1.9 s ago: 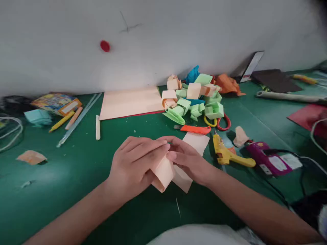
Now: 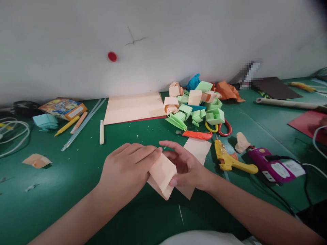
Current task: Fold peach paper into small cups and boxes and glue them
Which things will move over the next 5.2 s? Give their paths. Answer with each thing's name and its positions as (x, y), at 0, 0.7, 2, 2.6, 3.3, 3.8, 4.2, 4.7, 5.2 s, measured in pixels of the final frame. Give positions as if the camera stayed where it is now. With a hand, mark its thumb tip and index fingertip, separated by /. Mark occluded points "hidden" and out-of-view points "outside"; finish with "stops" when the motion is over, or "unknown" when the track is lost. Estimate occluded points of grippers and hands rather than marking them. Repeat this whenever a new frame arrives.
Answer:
folded peach paper box: (162, 176) (162, 174) (167, 184) (163, 183) (158, 170) (160, 165) (157, 175) (161, 174) (162, 173)
left hand: (148, 156)/(160, 153) (154, 155)/(164, 154) (162, 167)/(172, 164) (157, 161)/(168, 159) (143, 157)/(141, 166) (150, 156)/(147, 153) (155, 158)/(163, 160) stops
right hand: (171, 189)/(161, 144) (168, 189)/(160, 145) (174, 185)/(158, 155) (172, 181)/(155, 159) (174, 170)/(157, 151) (169, 159)/(158, 152) (163, 174)/(154, 157) (159, 179)/(155, 152) (160, 185)/(158, 145)

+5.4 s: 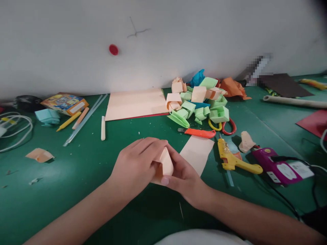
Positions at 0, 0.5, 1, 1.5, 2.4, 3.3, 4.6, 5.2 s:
folded peach paper box: (163, 165) (161, 160) (164, 157) (166, 179) (157, 186) (161, 187) (164, 196) (153, 171)
left hand: (150, 153)/(165, 150) (157, 150)/(161, 140) (144, 152)/(146, 136) (140, 182)/(147, 163) (147, 191)/(157, 163) (152, 189)/(166, 171) (156, 197)/(171, 192) (144, 177)/(156, 159)
right hand: (162, 181)/(161, 141) (168, 165)/(162, 142) (175, 156)/(164, 145) (180, 179)/(155, 155) (170, 178)/(159, 160) (169, 171)/(163, 173) (169, 172)/(155, 174) (164, 181)/(168, 182)

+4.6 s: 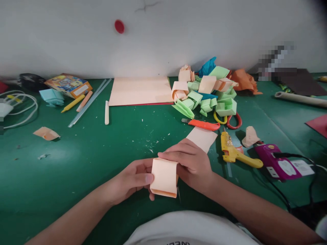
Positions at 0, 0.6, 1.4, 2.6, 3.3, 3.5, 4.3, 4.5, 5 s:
folded peach paper box: (165, 177) (155, 155) (157, 154) (151, 155) (150, 153) (148, 154) (158, 167) (153, 165) (155, 169)
left hand: (157, 177)/(171, 175) (146, 159)/(158, 143) (149, 159)/(160, 144) (149, 169)/(153, 143) (144, 165)/(150, 142) (136, 167)/(144, 139) (139, 185)/(142, 141) (139, 164)/(146, 147) (143, 159)/(146, 163)
right hand: (170, 157)/(157, 157) (165, 164)/(168, 165) (162, 165)/(168, 172) (158, 173)/(159, 168) (162, 164)/(158, 163) (167, 166)/(166, 151) (164, 176)/(162, 144) (167, 175)/(157, 148) (159, 182)/(153, 153)

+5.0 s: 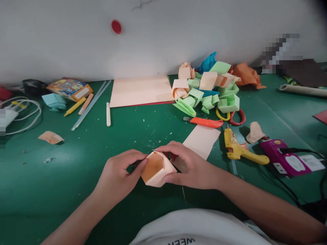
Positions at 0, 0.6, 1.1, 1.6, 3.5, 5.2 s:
folded peach paper box: (158, 169) (155, 175) (151, 177) (150, 179) (80, 145) hidden
peach paper strip: (199, 144) (199, 144) (199, 144) (199, 144) (199, 144) (187, 146)
left hand: (146, 159)/(149, 163) (148, 162)/(152, 160) (146, 160)/(149, 164) (146, 168)/(141, 174) (80, 138)/(79, 123) unknown
right hand: (163, 182)/(155, 153) (164, 189)/(154, 159) (164, 190)/(154, 158) (166, 190)/(153, 159) (171, 159)/(160, 147) (162, 192)/(149, 170)

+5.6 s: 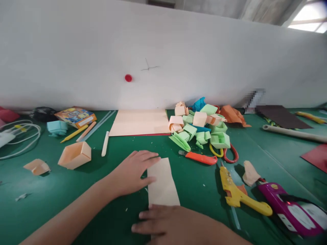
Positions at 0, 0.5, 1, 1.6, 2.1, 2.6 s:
peach paper strip: (163, 191) (156, 197) (138, 207) (79, 196) (82, 219) hidden
left hand: (153, 176)/(159, 159) (130, 209)/(142, 181) (115, 200)/(131, 198) (56, 190)/(71, 189) (92, 197)/(102, 168) unknown
right hand: outside outside (162, 228)/(140, 221) (165, 218)/(148, 215) (165, 215)/(152, 215) (166, 218)/(152, 220)

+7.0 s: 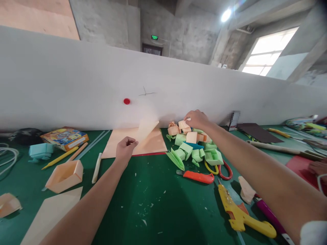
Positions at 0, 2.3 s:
large peach paper sheet: (141, 137) (133, 226)
left hand: (135, 139)/(133, 137) outside
right hand: (186, 121)/(185, 120) outside/(172, 220)

